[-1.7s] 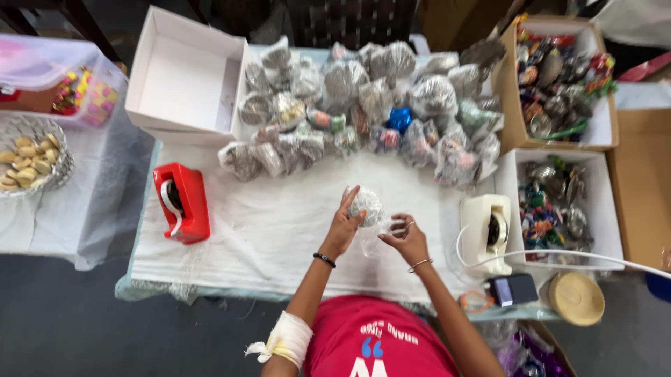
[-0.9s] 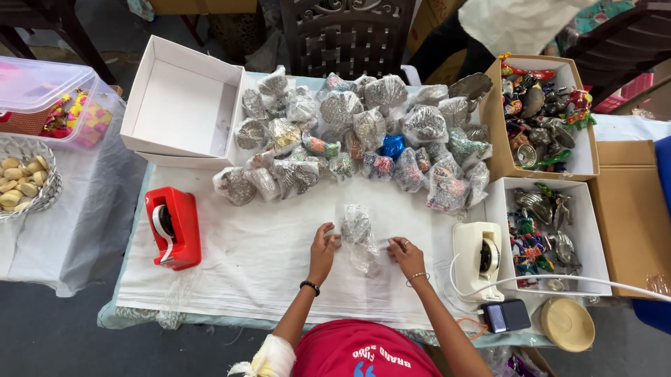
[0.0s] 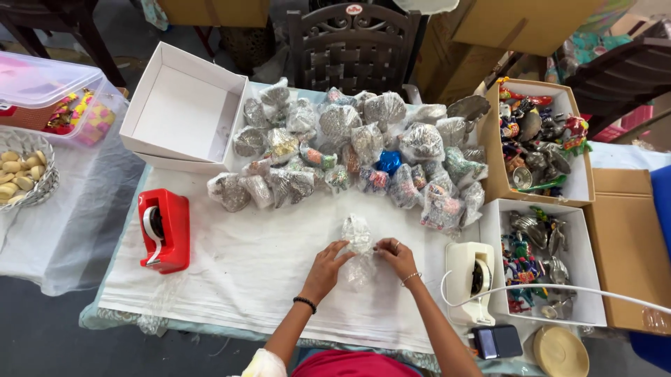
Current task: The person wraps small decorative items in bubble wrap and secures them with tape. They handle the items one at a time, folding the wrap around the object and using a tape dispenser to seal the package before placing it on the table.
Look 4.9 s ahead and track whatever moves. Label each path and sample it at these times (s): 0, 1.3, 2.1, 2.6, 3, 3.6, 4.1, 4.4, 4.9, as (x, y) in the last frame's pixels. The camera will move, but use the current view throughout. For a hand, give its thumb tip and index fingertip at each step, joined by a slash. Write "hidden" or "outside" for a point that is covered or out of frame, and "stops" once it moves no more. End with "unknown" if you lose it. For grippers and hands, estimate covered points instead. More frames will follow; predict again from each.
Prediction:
left hand: (335, 263)/(353, 252) (345, 261)/(348, 245) (364, 261)/(355, 245) (360, 256)/(352, 244) (358, 261)/(360, 249) (374, 254)/(367, 253) (373, 252)/(368, 247) stops
right hand: (381, 248)/(379, 243) (388, 270)/(375, 255) (383, 270)/(369, 266) (374, 279)/(368, 262) (373, 264)/(371, 262) (367, 236)/(374, 235) (378, 243)/(374, 241) (374, 252)/(369, 241) (372, 253)/(373, 244)

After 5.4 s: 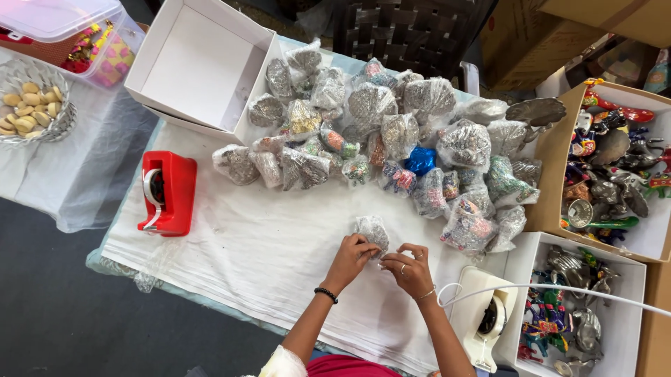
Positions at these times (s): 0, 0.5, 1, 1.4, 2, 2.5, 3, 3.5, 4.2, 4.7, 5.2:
silver ornament in bubble wrap: (371, 234) (375, 229) (375, 232) (380, 252) (385, 267) (382, 268) (384, 261) (379, 262) (376, 262) (370, 275) (348, 191)
left hand: (373, 253)/(378, 248) (374, 252)/(380, 243) (371, 247)/(361, 230) (378, 266)/(366, 243) (381, 276)/(370, 251) (380, 276)/(366, 252) (376, 273)/(364, 249) (376, 272)/(365, 249) (371, 274)/(370, 252) (352, 264)/(366, 262) (337, 197)/(338, 195)
right hand: (384, 266)/(383, 262) (381, 254)/(384, 244) (381, 245)/(390, 229) (396, 275)/(396, 265) (500, 353)/(484, 350) (488, 370)/(480, 368) (443, 371)/(443, 369) (375, 269)/(385, 257) (384, 258)/(388, 249) (396, 285)/(381, 275) (390, 289)/(382, 280)

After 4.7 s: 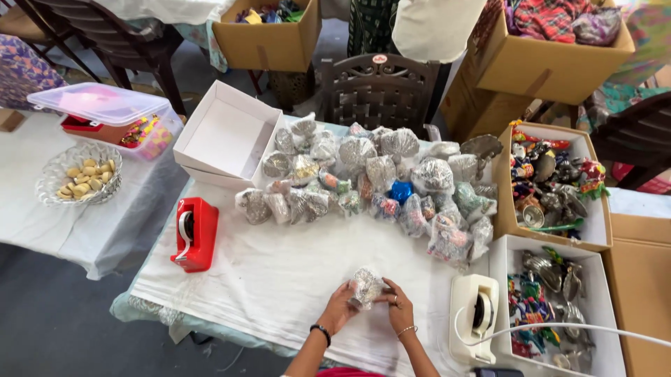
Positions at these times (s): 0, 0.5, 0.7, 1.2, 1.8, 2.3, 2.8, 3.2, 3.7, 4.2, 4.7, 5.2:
silver ornament in bubble wrap: (365, 287) (341, 216) (326, 169) (324, 162) (324, 148) stops
left hand: (349, 283)/(361, 282) (332, 226)/(333, 225) (319, 180)/(320, 179) (329, 173)/(326, 174) (316, 222)/(307, 212) (351, 322)/(355, 314) outside outside outside outside outside outside
right hand: (390, 302)/(375, 293) (385, 306)/(377, 298) (393, 311)/(385, 302) (380, 314)/(377, 305) outside outside outside outside outside outside outside outside

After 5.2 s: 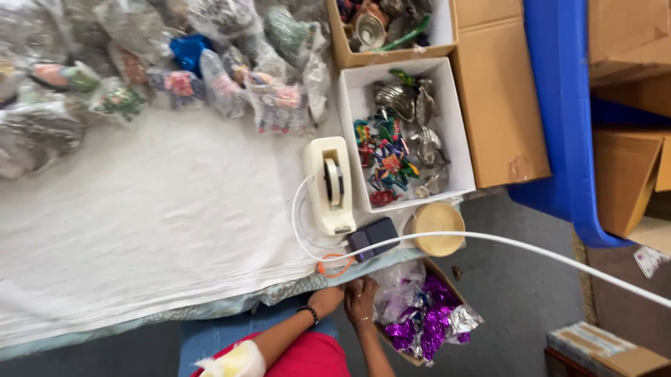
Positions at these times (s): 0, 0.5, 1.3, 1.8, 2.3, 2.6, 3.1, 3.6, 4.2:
clear bubble wrap sheet: (384, 291) (285, 319) (216, 243) (171, 192) (177, 191) (208, 193) (196, 226) (178, 166) (175, 180)
crumpled clear bubble wrap piece: hidden hidden hidden hidden (174, 292) (360, 298) (347, 305) stops
left hand: (338, 291)/(340, 282) (261, 273)/(278, 276) (180, 203)/(192, 186) (108, 232)/(105, 223) (179, 245)/(201, 239) (201, 242)/(198, 215) (153, 212)/(137, 210) (110, 174)/(105, 181) (111, 199)/(104, 189)
right hand: (351, 286)/(358, 275) (368, 285)/(380, 275) (255, 224)/(253, 196) (264, 159)/(263, 159) (243, 264)/(241, 249) (357, 291)/(371, 278) (210, 188)/(206, 167) (222, 144)/(219, 141) (208, 162)/(214, 158)

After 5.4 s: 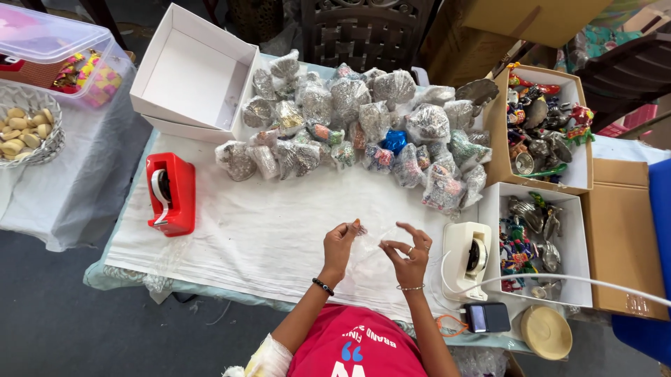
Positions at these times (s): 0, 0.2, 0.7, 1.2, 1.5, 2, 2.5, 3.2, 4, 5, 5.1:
clear bubble wrap sheet: (373, 247) (370, 243) (335, 217) (353, 228) (353, 228) (349, 220) (357, 244) (352, 255) (354, 241) (358, 234) (358, 224)
left hand: (359, 223)/(364, 232) (355, 219)/(360, 233) (301, 215)/(315, 220) (385, 311)/(383, 295) (367, 253)/(360, 237) (368, 242)/(358, 217) (348, 265)/(344, 252) (323, 262)/(313, 266) (331, 201)/(335, 202) (328, 235)/(320, 239) (336, 230)/(331, 232)
right hand: (381, 247)/(386, 242) (375, 255)/(381, 250) (412, 300)/(412, 295) (430, 339)/(435, 338) (430, 341)/(429, 330) (393, 294)/(393, 288) (366, 240)/(366, 221) (366, 240)/(364, 222) (380, 246)/(387, 234) (393, 237)/(402, 228) (387, 236)/(399, 223)

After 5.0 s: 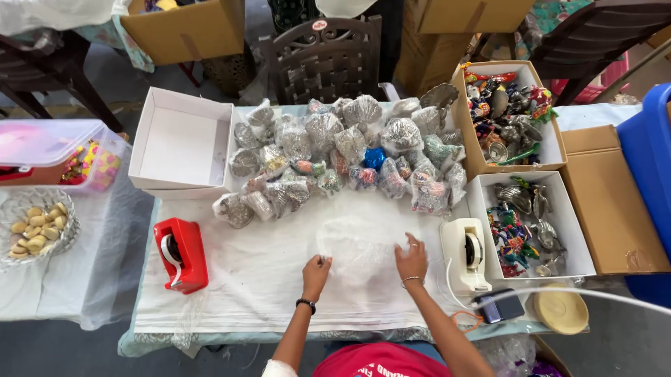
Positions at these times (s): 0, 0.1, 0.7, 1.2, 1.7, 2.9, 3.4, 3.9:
colorful painted figurine: hidden hidden hidden hidden (479, 150) (479, 150) (465, 143) (482, 131)
left hand: (332, 259)/(326, 264) (337, 252)/(333, 255) (303, 253)/(306, 243) (373, 277)/(367, 268) (340, 285)/(340, 283) (374, 268)/(363, 242) unknown
right hand: (392, 247)/(399, 237) (384, 248)/(393, 233) (390, 255)/(391, 255) (393, 254)/(393, 252) (401, 244)/(400, 242) (513, 135)/(514, 131) (468, 137)/(468, 127) (505, 125)/(505, 120)

